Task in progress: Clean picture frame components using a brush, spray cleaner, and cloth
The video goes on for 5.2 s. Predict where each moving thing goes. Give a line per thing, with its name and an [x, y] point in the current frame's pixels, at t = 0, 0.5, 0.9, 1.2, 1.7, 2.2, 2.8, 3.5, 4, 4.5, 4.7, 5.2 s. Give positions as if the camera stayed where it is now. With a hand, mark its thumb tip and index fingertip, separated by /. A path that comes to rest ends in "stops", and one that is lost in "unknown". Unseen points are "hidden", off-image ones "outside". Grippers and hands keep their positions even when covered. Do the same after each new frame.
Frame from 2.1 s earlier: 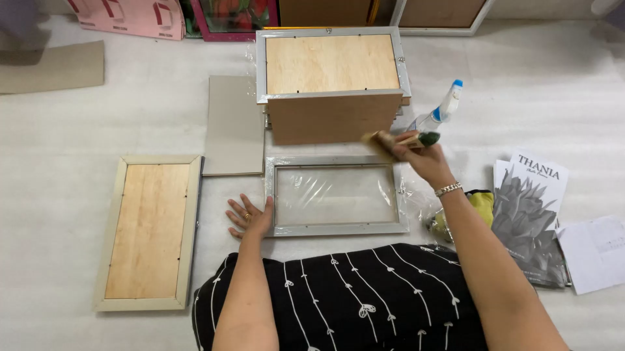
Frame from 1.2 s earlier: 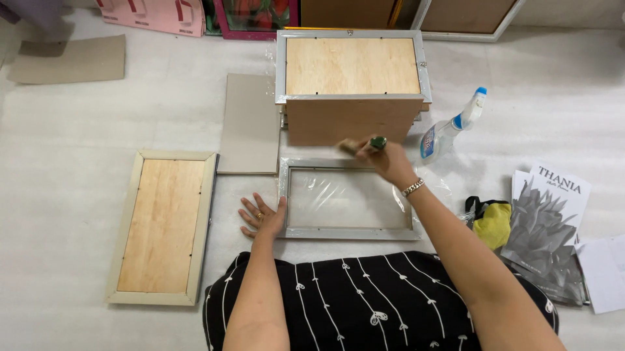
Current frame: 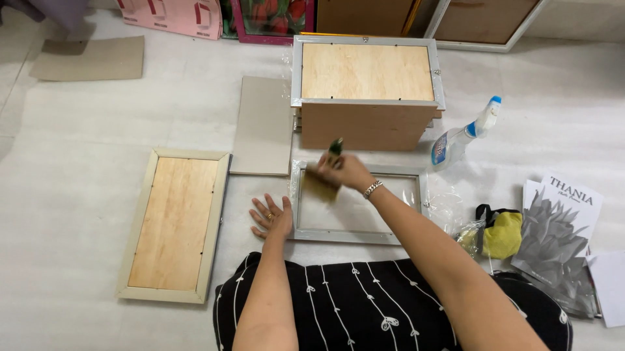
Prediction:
wide paintbrush with green-tipped handle: [325, 175] [318, 171] [314, 182] [408, 176] [430, 184] [412, 207] [323, 186] [355, 156] [408, 146] [423, 145] [411, 191] [401, 151]
left hand: [285, 196]/[265, 198] [284, 195]/[265, 197] [283, 195]/[264, 196] [285, 195]/[265, 196] [286, 195]/[265, 196] [289, 197]/[265, 197] [282, 195]/[265, 196] [288, 195]/[265, 195] [293, 196]/[265, 196] [306, 205]/[264, 195] [306, 206]/[264, 194] [301, 203]/[264, 193]
right hand: [321, 171]/[321, 163] [314, 162]/[325, 162] [323, 192]/[311, 183] [414, 182]/[414, 171] [422, 175]/[438, 182] [411, 216]/[419, 212] [319, 181]/[320, 176] [351, 149]/[357, 148] [401, 151]/[405, 148] [417, 148]/[419, 139] [406, 185]/[429, 192] [400, 157]/[399, 155]

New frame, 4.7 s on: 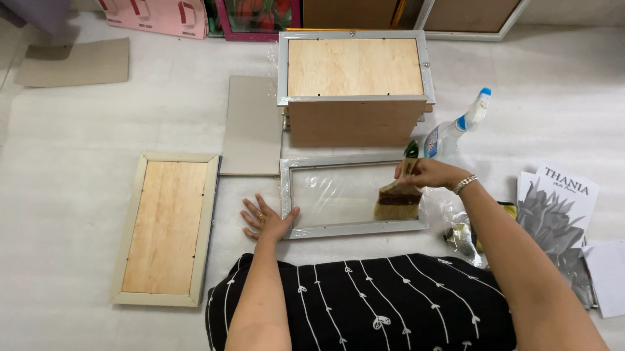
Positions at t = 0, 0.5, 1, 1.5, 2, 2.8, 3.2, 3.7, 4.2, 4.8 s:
wide paintbrush with green-tipped handle: [401, 189] [391, 148] [399, 169] [378, 168] [342, 167] [317, 148] [302, 178] [350, 180] [397, 179] [423, 161]
left hand: [298, 206]/[257, 196] [294, 204]/[256, 195] [292, 198]/[256, 195] [291, 199]/[256, 196] [286, 196]/[256, 196] [276, 195]/[256, 197] stops
right hand: [396, 183]/[420, 189] [391, 154]/[390, 152] [400, 163]/[397, 157] [378, 167]/[377, 160] [343, 165]/[342, 154] [313, 153]/[316, 144] [296, 175]/[300, 167] [351, 176]/[353, 171] [403, 178]/[398, 166] [417, 163]/[428, 156]

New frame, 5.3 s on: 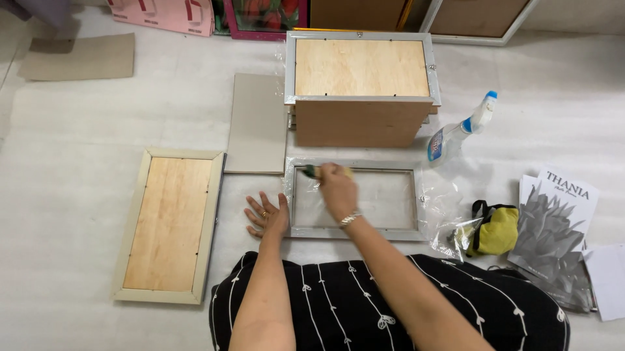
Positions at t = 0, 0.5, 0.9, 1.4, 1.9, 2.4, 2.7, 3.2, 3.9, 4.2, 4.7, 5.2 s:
wide paintbrush with green-tipped handle: [320, 173] [402, 188] [301, 196] [379, 210] [310, 205] [346, 204] [407, 151] [451, 157] [491, 165] [480, 180] stops
spray cleaner bottle: [457, 133] [457, 133] [457, 133] [457, 133] [457, 133] [457, 133] [457, 133] [457, 133] [457, 133] [457, 133] [464, 160] [436, 206]
right hand: [324, 181]/[328, 169] [399, 193]/[409, 182] [292, 199]/[299, 189] [380, 211]/[387, 197] [314, 196]/[318, 190] [350, 199]/[348, 190] [398, 158]/[403, 148] [428, 164]/[431, 148] [474, 189]/[464, 177] [456, 131]/[491, 115] [485, 121]/[479, 114] [397, 197]/[410, 197]

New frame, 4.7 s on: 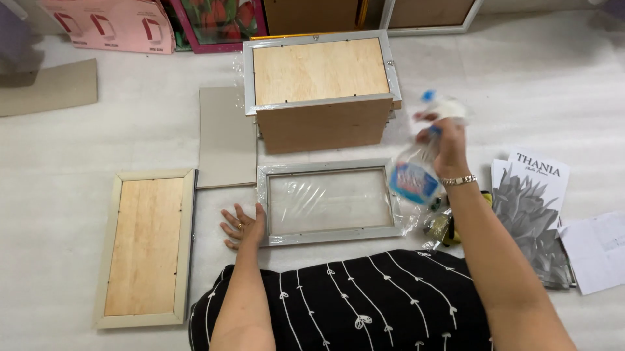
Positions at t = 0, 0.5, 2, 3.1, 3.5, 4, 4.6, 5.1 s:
spray cleaner bottle: [424, 156] [408, 203] [420, 125] stops
yellow cloth with black trim: [454, 221] [454, 221] [463, 223] [321, 214] [324, 210] [335, 207] [295, 229] [298, 231]
left hand: [257, 203]/[235, 207] [259, 204]/[236, 208] [259, 204]/[234, 208] [257, 207]/[234, 211] [258, 211]/[240, 212] [244, 219]/[246, 216] [248, 217]/[249, 214] [249, 215]/[250, 213]
right hand: [436, 117]/[431, 110] [367, 199]/[382, 197] [460, 221]/[474, 203] [323, 205]/[309, 202] [310, 207]/[310, 197] [331, 198]/[324, 194] [286, 229]/[280, 230] [290, 235]/[280, 235]

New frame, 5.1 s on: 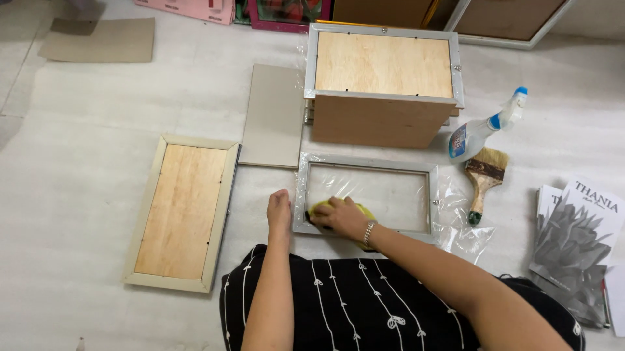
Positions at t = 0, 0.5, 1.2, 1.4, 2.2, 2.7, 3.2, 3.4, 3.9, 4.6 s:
yellow cloth with black trim: [338, 217] [339, 202] [369, 236] [381, 200] [399, 207] [405, 205] [398, 206] [397, 231] [393, 202] [319, 203]
left hand: [287, 193]/[286, 192] [293, 196]/[290, 194] [304, 210]/[295, 192] stops
right hand: [325, 220]/[314, 219] [327, 194]/[315, 191] [359, 227]/[349, 227] [374, 189]/[365, 188] [395, 192]/[385, 193] [409, 192]/[401, 178] [416, 185]/[422, 176] [412, 208]/[414, 207] [416, 180]/[420, 177] [321, 183]/[320, 170]

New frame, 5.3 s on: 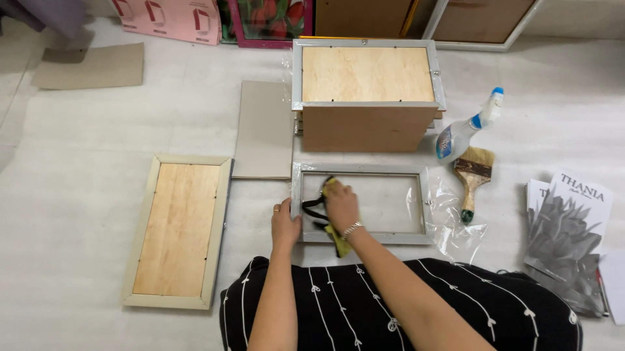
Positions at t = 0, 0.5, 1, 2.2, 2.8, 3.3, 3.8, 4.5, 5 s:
yellow cloth with black trim: [329, 213] [375, 219] [320, 211] [373, 226] [338, 224] [404, 230] [345, 230] [377, 235] [358, 231]
right hand: [331, 198]/[326, 190] [376, 203]/[373, 195] [317, 203]/[308, 203] [365, 214]/[357, 213] [324, 216]/[321, 218] [397, 211]/[392, 218] [331, 219]/[329, 222] [376, 220]/[368, 221] [348, 212]/[344, 218]

